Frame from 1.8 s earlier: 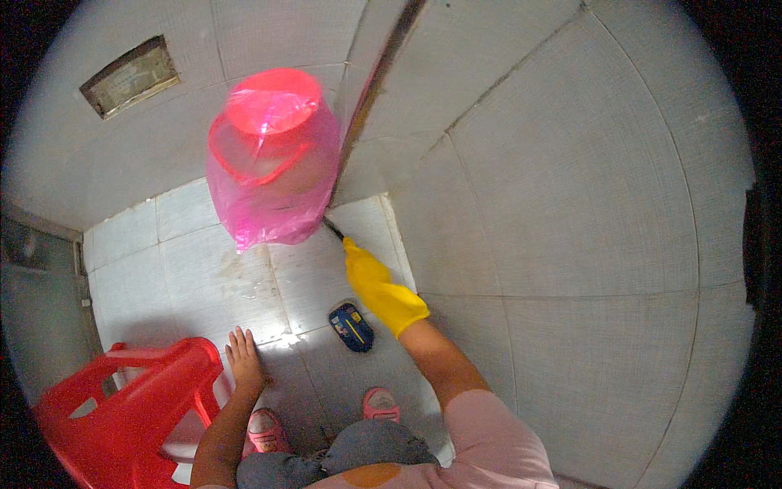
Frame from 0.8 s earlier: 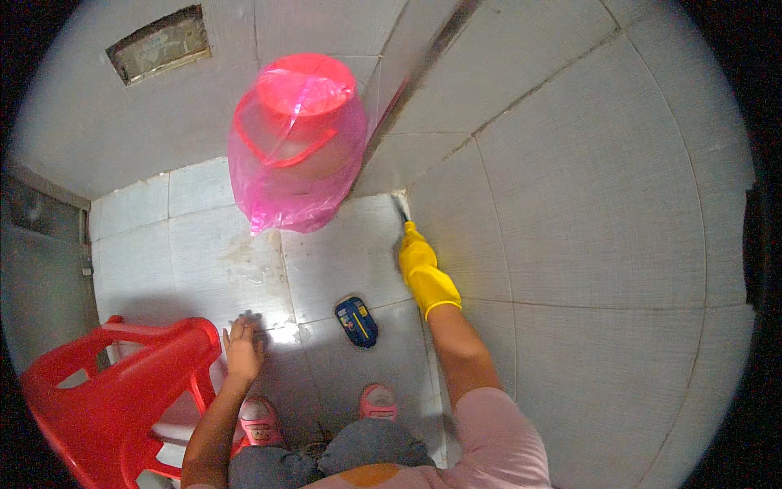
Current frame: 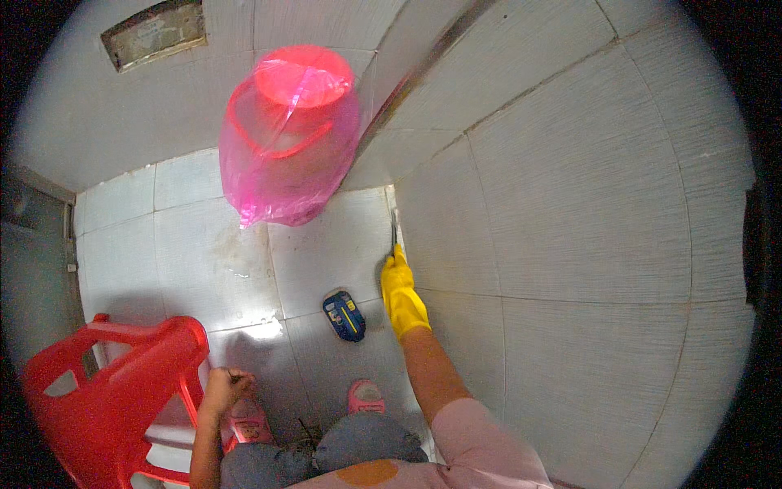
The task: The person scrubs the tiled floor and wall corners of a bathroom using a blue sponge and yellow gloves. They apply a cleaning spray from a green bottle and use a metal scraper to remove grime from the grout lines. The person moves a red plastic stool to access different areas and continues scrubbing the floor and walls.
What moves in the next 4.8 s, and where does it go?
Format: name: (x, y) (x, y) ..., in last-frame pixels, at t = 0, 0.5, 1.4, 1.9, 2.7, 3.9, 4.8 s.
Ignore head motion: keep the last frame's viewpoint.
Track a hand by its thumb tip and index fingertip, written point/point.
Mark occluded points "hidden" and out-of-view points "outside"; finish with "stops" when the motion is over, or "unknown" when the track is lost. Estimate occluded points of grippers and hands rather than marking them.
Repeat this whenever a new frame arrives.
thin black crevice brush: (395, 236) (384, 232) (377, 252) (360, 264) (346, 235) (336, 230) (365, 248)
left hand: (249, 379)/(251, 377) (238, 395)/(241, 387) (241, 400)/(243, 395) (248, 401)/(251, 396) (247, 401)/(250, 396) (231, 393)/(236, 384) (228, 394)/(233, 385)
right hand: (390, 265)/(394, 255) (380, 249)/(382, 241) (372, 275)/(372, 269) (374, 284)/(377, 293) (354, 258)/(360, 259) (356, 255)/(354, 244) (372, 275)/(369, 263)

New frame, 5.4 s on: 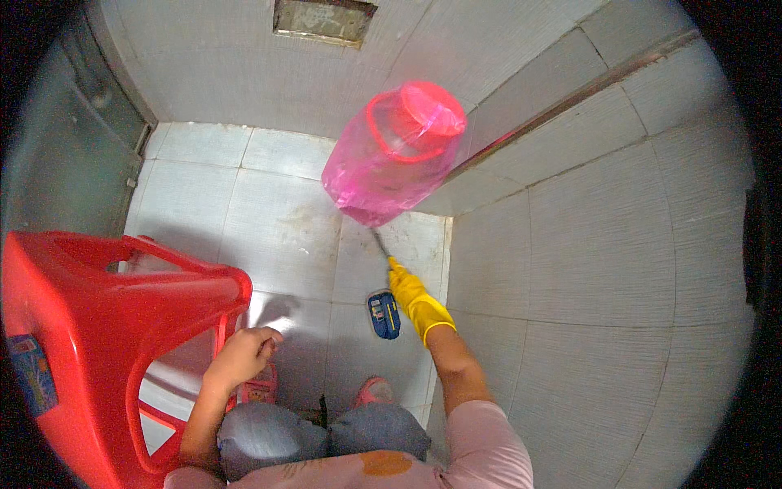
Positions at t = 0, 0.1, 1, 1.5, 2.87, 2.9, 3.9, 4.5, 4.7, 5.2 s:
thin black crevice brush: (382, 247) (372, 251) (355, 248) (363, 260) (275, 228) (265, 226) (22, 285) hidden hidden (29, 198)
red plastic stool: (112, 333) (112, 333) (112, 333) (112, 333) (112, 333) (112, 333) (112, 333) (112, 333) (112, 333) (99, 308)
left hand: (271, 343)/(279, 337) (271, 343)/(279, 338) (270, 341)/(277, 335) (272, 340)/(280, 334) (273, 273)/(280, 261) (273, 268)/(279, 255) (67, 378)/(48, 360) unknown
right hand: (395, 273)/(396, 262) (389, 276)/(388, 264) (375, 271)/(374, 258) (383, 279)/(381, 264) (300, 268)/(301, 249) (296, 267)/(297, 247) (248, 278)/(238, 263) (257, 274)/(251, 262) (255, 276)/(251, 265) (129, 277)/(121, 213)

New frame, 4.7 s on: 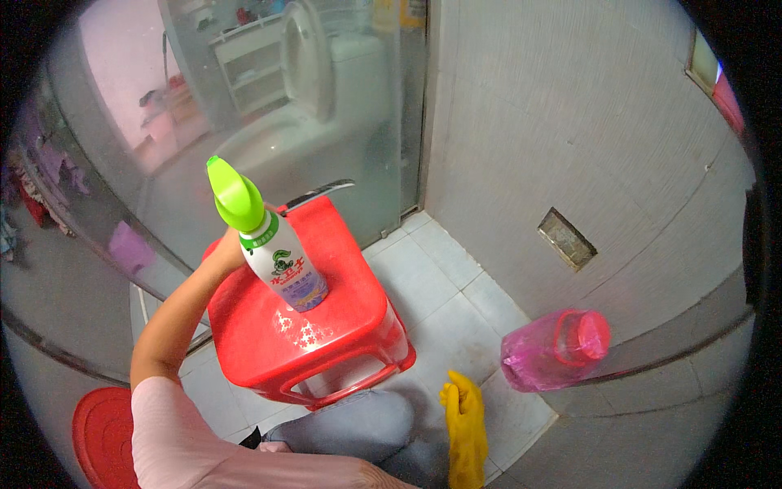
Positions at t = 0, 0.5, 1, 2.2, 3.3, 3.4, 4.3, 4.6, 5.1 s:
thin black crevice brush: (305, 197) (325, 202) (287, 205) (170, 303) (167, 314) stops
blue scrub brush: (461, 448) (461, 448) (461, 448) (461, 448) (461, 448) (461, 448) (455, 428) (462, 407) (454, 375)
red plastic stool: (312, 306) (307, 304) (266, 320) (212, 367) (197, 377) (194, 379) (207, 366) stops
white spray bottle with green nozzle: (277, 254) (277, 254) (242, 260) (132, 351) (110, 363) (112, 364) (112, 364) (112, 364) hidden
left hand: (267, 230)/(271, 216) (301, 216)/(298, 194) (262, 222)/(259, 203) (155, 321)/(151, 309) (111, 394)/(116, 401) (110, 388)/(113, 395) (319, 404)/(318, 398) (415, 415)/(417, 394) (467, 385)/(469, 378)
right hand: (453, 387)/(451, 378) (397, 341)/(416, 303) (352, 347)/(363, 304) (262, 400)/(253, 368) (340, 373)/(330, 353) (401, 347)/(397, 328) (460, 421)/(469, 425) (467, 405)/(472, 408) (459, 369)/(466, 374)

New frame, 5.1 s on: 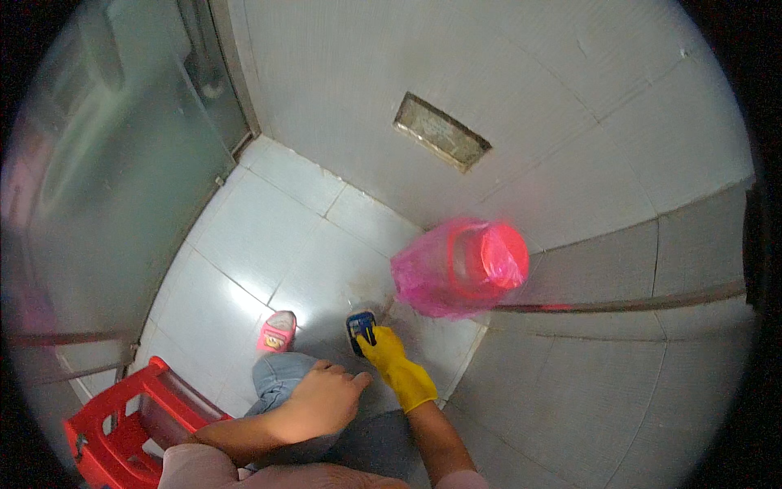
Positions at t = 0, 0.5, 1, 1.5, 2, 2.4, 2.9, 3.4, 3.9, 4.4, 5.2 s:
blue scrub brush: (362, 333) (349, 306) (353, 245) (412, 218) (407, 178) (535, 54) (642, 167) (667, 142) (624, 168) (667, 189) (723, 123)
left hand: (357, 400)/(359, 387) (348, 322)/(348, 321) (332, 295)/(334, 295) (255, 269)/(248, 245) (234, 281)/(207, 247) (242, 282)/(216, 250) unknown
right hand: (359, 338)/(370, 338) (342, 316)/(353, 313) (357, 238)/(360, 242) (415, 216)/(415, 216) (387, 172)/(393, 168) (488, 4)/(507, 7) (660, 123)/(656, 128) (681, 106)/(677, 115) (656, 147)/(649, 150) (704, 143)/(697, 157) unknown

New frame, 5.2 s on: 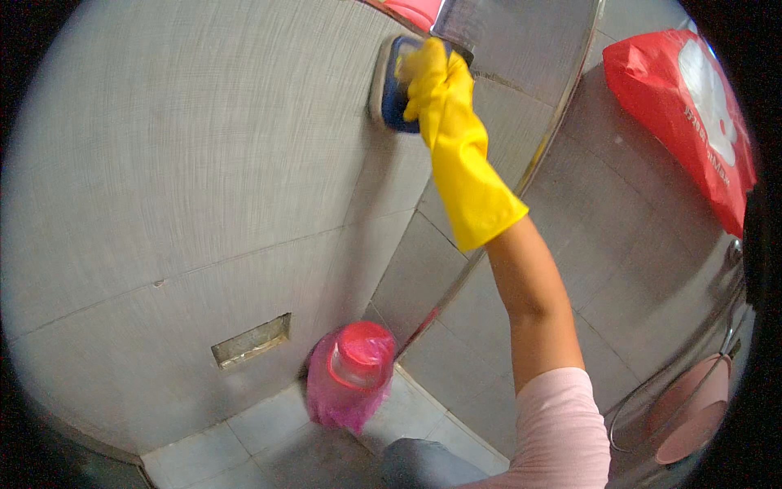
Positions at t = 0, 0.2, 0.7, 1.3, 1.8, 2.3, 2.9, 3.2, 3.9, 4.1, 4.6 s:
blue scrub brush: (406, 83) (403, 135) (392, 257) (277, 403) (297, 413) (294, 385) (290, 391) (280, 396) (273, 383) (287, 387) (280, 386)
right hand: (427, 57)/(411, 74) (420, 102)/(409, 117) (393, 224)/(389, 237) (276, 383)/(277, 391) (297, 395)/(296, 400) (302, 375)/(304, 376) (292, 383)/(293, 383) (295, 379)/(292, 384) (280, 371)/(279, 376) (296, 371)/(290, 377) (294, 369)/(282, 372)

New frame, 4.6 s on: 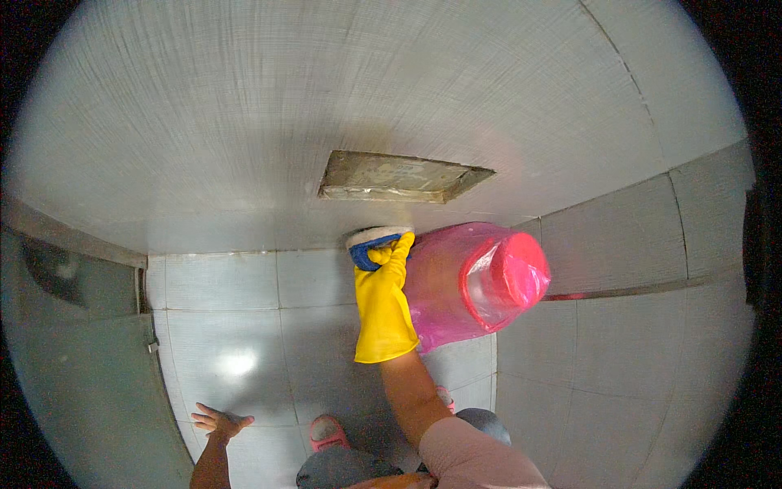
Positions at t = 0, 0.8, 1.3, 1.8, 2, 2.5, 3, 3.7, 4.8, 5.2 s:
blue scrub brush: (378, 246) (368, 251) (334, 270) (365, 268) (394, 251) (397, 237) (417, 231) (353, 241) (381, 255) (366, 244)
right hand: (408, 236)/(390, 231) (369, 241)/(363, 234) (325, 255)/(334, 256) (348, 277)/(350, 268) (362, 260)/(369, 255) (372, 239)/(377, 249) (375, 250)/(381, 241) (334, 254)/(345, 249) (341, 263)/(350, 258) (331, 263)/(342, 252)

